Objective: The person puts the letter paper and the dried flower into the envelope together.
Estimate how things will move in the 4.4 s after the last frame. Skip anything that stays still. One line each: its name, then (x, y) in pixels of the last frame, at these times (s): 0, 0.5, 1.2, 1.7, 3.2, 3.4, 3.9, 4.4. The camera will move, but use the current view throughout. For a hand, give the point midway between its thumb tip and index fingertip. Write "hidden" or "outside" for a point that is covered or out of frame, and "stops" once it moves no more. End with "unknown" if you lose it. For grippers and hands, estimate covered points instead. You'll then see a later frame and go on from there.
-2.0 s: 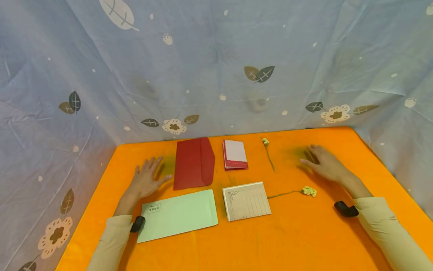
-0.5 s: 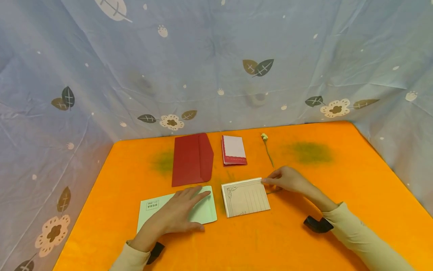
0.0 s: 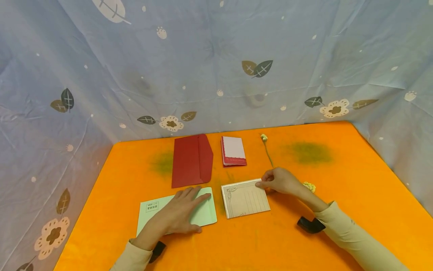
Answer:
cream lined letter paper: (246, 199) (244, 197) (241, 190) (236, 193) (229, 199) (223, 199) stops
right hand: (261, 186) (259, 184) (258, 177) (254, 180) (244, 184) (240, 185) (245, 186) (243, 191)

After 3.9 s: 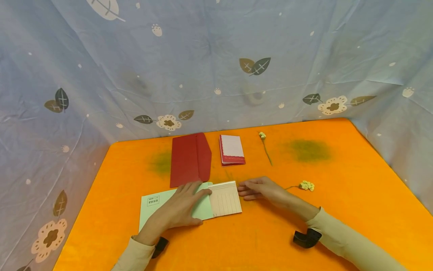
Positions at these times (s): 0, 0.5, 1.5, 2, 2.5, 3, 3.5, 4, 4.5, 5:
dried flower with large yellow head: (296, 187) (296, 187) (296, 187) (296, 187) (296, 187) (296, 187) (296, 187) (293, 185) (277, 176) (253, 178)
right hand: (243, 185) (241, 190) (223, 195) (217, 197) (238, 197) (281, 184) (303, 182) (304, 187) (290, 179) (267, 181)

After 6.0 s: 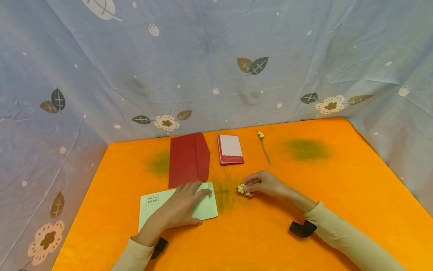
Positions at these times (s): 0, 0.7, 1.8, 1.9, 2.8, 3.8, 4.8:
dried flower with large yellow head: (231, 190) (224, 192) (214, 197) (214, 197) (220, 197) (211, 199) hidden
right hand: (244, 187) (235, 190) (222, 194) (221, 194) (228, 194) (213, 196) (216, 194)

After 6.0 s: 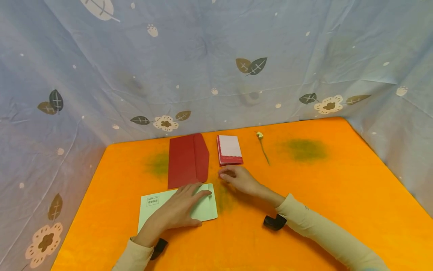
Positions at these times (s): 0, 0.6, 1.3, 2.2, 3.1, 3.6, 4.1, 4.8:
left hand: (208, 210) (206, 189) (195, 151) (196, 156) (198, 161) stops
right hand: (219, 176) (211, 170) (200, 161) (196, 166) (196, 168) (203, 163) (232, 141) (234, 141)

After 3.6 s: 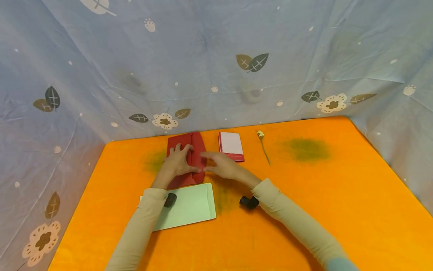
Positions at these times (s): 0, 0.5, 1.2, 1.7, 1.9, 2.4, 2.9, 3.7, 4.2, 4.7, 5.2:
pink and white folded letter paper: (231, 146) (231, 146) (231, 148) (229, 148) (227, 148) (211, 147) (204, 151) (198, 152) (197, 152) (195, 152) (192, 151)
right hand: (202, 163) (232, 140) (235, 140) (237, 144) (236, 142) (221, 143) (213, 148) (209, 145) (209, 143) (206, 143) (199, 144)

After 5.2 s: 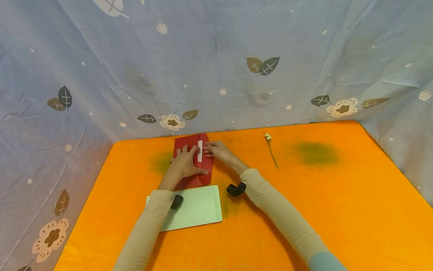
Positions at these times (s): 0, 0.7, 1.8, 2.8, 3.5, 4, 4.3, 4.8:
dried flower with small yellow bud: (271, 148) (271, 148) (273, 148) (257, 146) (220, 147) (209, 148) (205, 147) (197, 148)
right hand: (206, 145) (205, 144) (273, 145) (256, 143) (221, 143) (212, 143) (208, 142) (200, 147)

